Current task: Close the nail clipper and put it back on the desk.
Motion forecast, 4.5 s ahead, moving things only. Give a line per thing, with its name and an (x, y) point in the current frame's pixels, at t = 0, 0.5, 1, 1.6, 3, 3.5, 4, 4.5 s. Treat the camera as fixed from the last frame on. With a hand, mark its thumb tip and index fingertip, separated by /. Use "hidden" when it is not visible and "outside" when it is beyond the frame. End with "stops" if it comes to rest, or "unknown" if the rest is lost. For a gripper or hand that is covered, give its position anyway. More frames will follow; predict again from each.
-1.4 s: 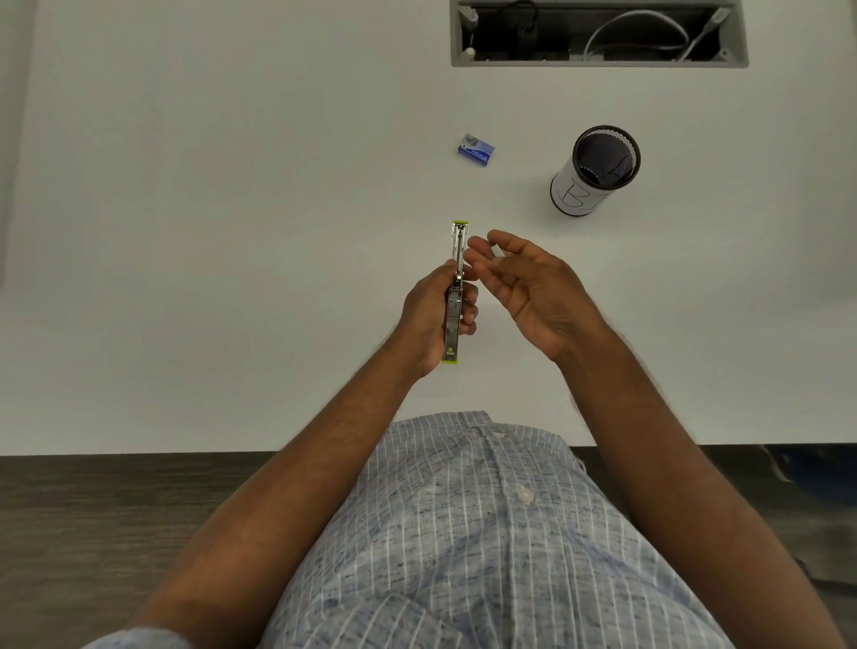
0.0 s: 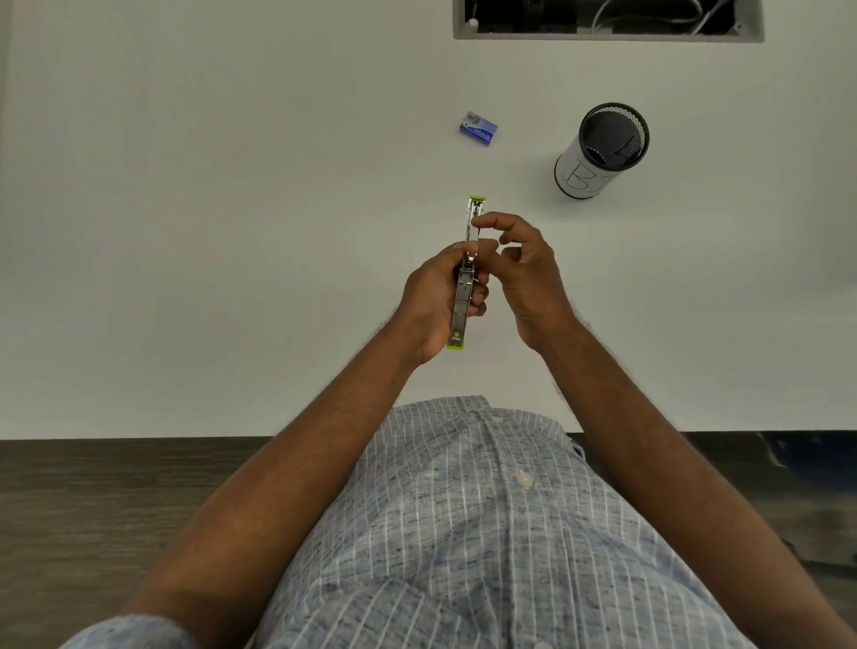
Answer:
small metal stapler with green tips (clipper-like): (466, 273) (464, 273) (465, 275) (473, 276) (452, 251) (481, 226) (512, 221) (523, 202)
left hand: (472, 250)/(497, 250) (465, 253)/(494, 254) (465, 251)/(483, 265) (466, 253)/(498, 259) (447, 228)/(474, 233) (480, 241)/(503, 249) (441, 248)/(454, 253) (413, 252)/(396, 225)
right hand: (475, 249)/(475, 223) (466, 246)/(473, 223) (478, 245)/(481, 215) (506, 211)/(511, 202) (450, 334)/(462, 230) (471, 233)/(473, 194) (516, 199)/(490, 194) (524, 174)/(489, 176)

